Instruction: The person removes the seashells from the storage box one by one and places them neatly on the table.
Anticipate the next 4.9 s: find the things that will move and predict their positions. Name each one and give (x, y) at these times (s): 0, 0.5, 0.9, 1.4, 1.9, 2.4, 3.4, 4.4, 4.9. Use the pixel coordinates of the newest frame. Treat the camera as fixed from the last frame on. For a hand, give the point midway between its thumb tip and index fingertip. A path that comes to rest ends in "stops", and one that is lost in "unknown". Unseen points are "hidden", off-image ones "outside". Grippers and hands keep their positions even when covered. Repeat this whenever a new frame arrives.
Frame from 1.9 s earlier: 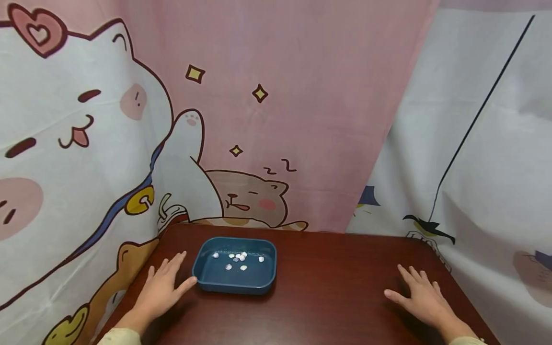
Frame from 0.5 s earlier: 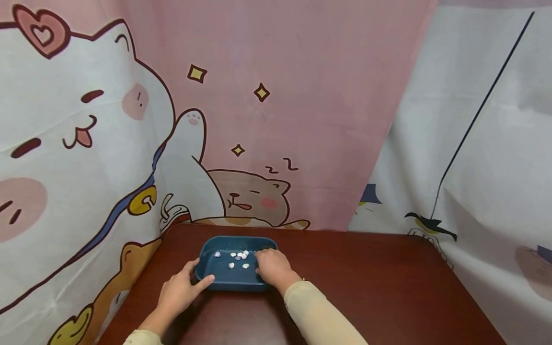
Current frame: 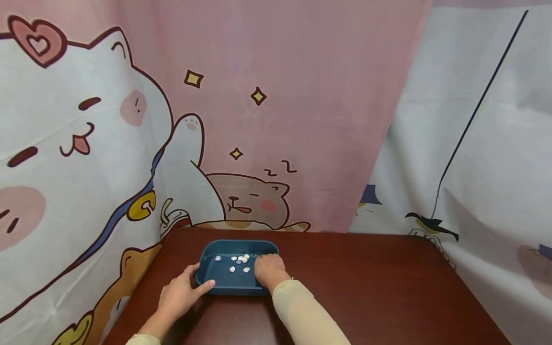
small white seashell: hidden hidden hidden hidden hidden hidden (249, 260) (289, 259) (304, 272)
right hand: (265, 266) (261, 267) (261, 278) (258, 281) (261, 283) (258, 282) (258, 276) (295, 262) (310, 274)

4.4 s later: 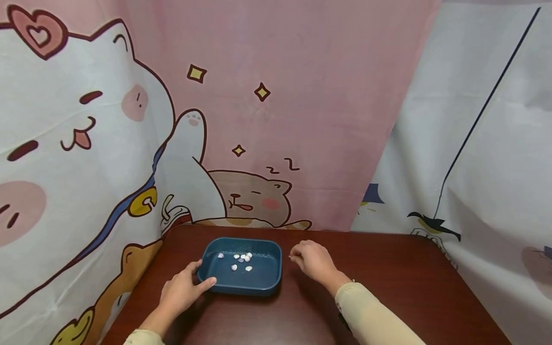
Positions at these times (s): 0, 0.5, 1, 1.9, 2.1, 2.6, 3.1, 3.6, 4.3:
small white seashell: (291, 257) (305, 270) (299, 277) stops
right hand: (297, 260) (312, 273) (306, 281) (299, 275) (298, 275) (299, 272) (266, 257) (255, 276) (257, 280)

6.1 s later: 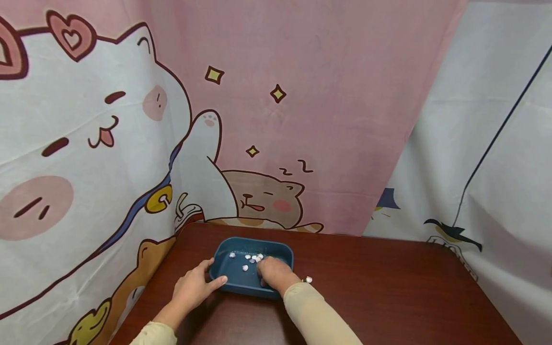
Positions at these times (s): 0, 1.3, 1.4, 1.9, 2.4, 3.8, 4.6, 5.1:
small white seashell: hidden (265, 265) (274, 259) (320, 278) (315, 280) hidden (316, 279) (316, 279)

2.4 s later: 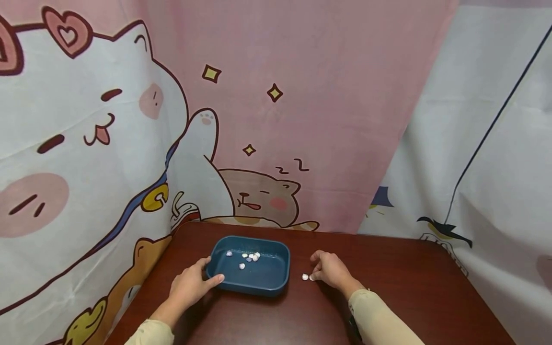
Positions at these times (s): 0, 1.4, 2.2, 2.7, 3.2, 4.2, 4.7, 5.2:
small white seashell: (241, 265) (241, 265) hidden hidden hidden (312, 256) (319, 276) (319, 278)
right hand: (317, 271) (288, 245) (247, 268) (248, 274) (256, 268) (315, 259) (326, 278) (325, 280)

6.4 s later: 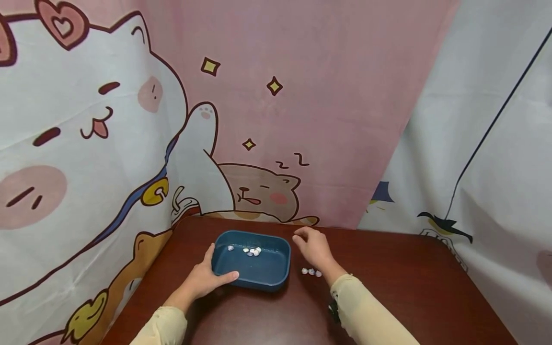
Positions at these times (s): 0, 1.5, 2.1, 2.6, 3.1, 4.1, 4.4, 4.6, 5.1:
small white seashell: (256, 253) (256, 268) (255, 270) (263, 255) (331, 259) (325, 274) stops
right hand: (300, 239) (261, 272) (261, 270) (269, 254) (336, 262) (335, 278) stops

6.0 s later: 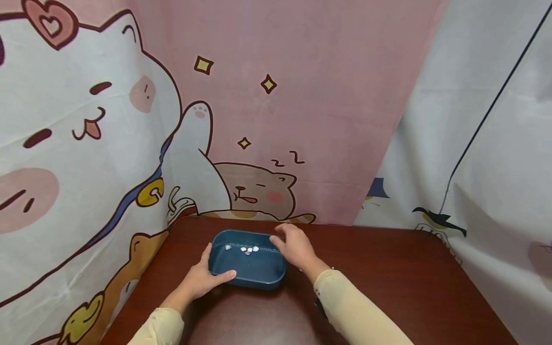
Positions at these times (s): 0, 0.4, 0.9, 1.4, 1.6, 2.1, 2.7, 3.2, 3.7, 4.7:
small white seashell: (255, 249) (254, 249) (252, 249) (253, 254) (253, 265) hidden hidden hidden hidden hidden
right hand: (279, 237) (254, 258) (256, 257) (257, 264) (258, 267) (258, 268) (260, 270) (263, 268) (262, 269) (261, 272)

